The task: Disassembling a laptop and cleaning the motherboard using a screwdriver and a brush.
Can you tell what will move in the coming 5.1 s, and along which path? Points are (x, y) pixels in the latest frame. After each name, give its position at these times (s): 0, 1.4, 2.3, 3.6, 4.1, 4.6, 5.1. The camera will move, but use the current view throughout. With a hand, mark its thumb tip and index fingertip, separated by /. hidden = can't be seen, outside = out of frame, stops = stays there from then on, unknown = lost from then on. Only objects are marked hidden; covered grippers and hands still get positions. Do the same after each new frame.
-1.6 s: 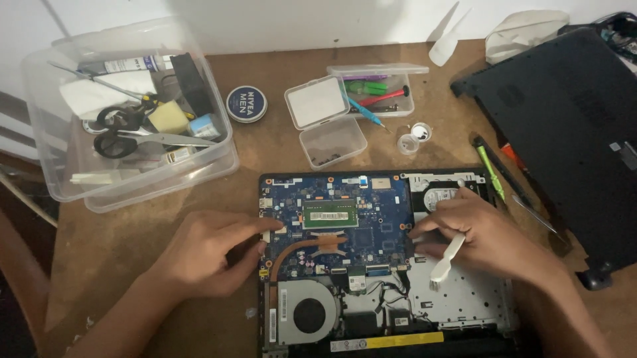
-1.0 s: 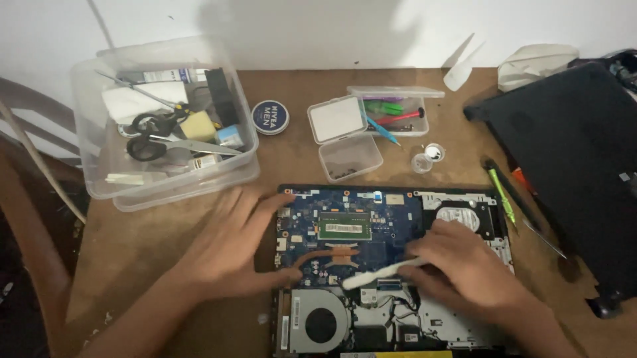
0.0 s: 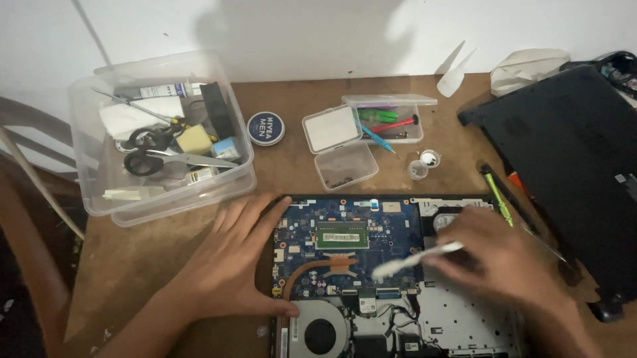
white toothbrush: (418, 259) (449, 217) (337, 281) (328, 189) (369, 208) (395, 216) (389, 272)
left hand: (300, 316)/(287, 199) (299, 314)/(286, 198) (299, 323)/(274, 195) (285, 330)/(273, 196) stops
right hand: (430, 262)/(431, 247) (460, 227)/(474, 218) (349, 281)/(358, 269) (344, 193)/(351, 183) (385, 220)/(389, 208) (411, 225)/(411, 217) (408, 277)/(403, 270)

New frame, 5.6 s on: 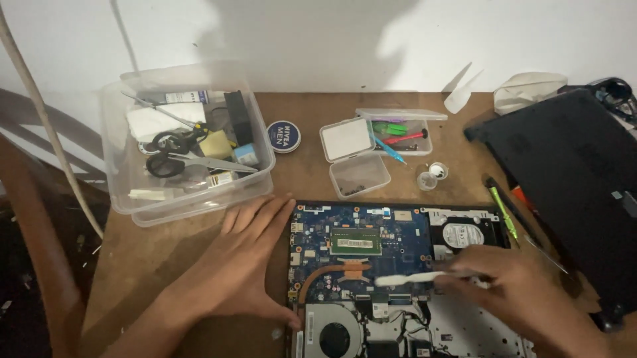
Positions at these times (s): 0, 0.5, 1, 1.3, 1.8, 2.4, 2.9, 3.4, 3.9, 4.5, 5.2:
white toothbrush: (422, 277) (435, 256) (455, 243) (430, 260) (407, 265) (429, 254) (370, 266) (336, 251) (356, 222) (322, 279) (345, 232)
right hand: (442, 283)/(442, 283) (458, 267)/(450, 254) (476, 247)/(473, 244) (446, 269)/(447, 264) (430, 266)/(423, 265) (449, 260)/(450, 255) (385, 262)/(399, 259) (347, 250)/(370, 241) (372, 226)/(385, 224) (339, 277)/(352, 267) (359, 229)/(368, 231)

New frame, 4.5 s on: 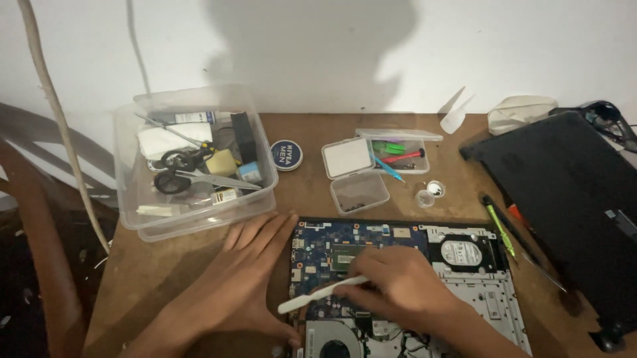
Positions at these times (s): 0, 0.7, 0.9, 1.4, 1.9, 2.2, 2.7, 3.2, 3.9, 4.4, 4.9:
white toothbrush: (322, 293) (345, 247) (352, 242) (370, 222) (362, 234) (333, 293) (333, 285) (369, 240) (335, 282) (356, 237) (353, 233)
right hand: (339, 291)/(351, 282) (358, 244)/(367, 246) (369, 240)/(379, 240) (381, 226)/(409, 232) (376, 238)/(389, 235) (343, 292)/(358, 282) (345, 287)/(363, 276) (380, 242)/(394, 241) (343, 284)/(365, 275) (370, 239)/(379, 239) (364, 241)/(377, 233)

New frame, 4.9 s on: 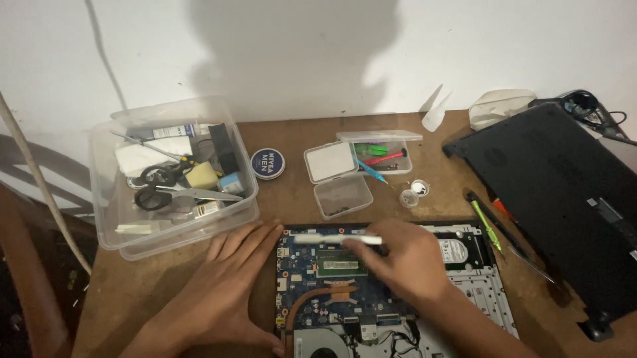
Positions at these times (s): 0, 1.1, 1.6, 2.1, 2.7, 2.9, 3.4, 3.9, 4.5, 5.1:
white toothbrush: (337, 239) (352, 225) (314, 267) (311, 261) (332, 230) (313, 255) (323, 234) (331, 226) (344, 226) (354, 229)
right hand: (348, 246)/(362, 237) (361, 230)/(392, 244) (324, 272)/(343, 272) (321, 267)/(344, 262) (343, 237)/(363, 238) (325, 257)/(346, 255) (336, 239)/(346, 244) (343, 233)/(354, 237) (356, 234)/(380, 244) (367, 236)/(381, 231)

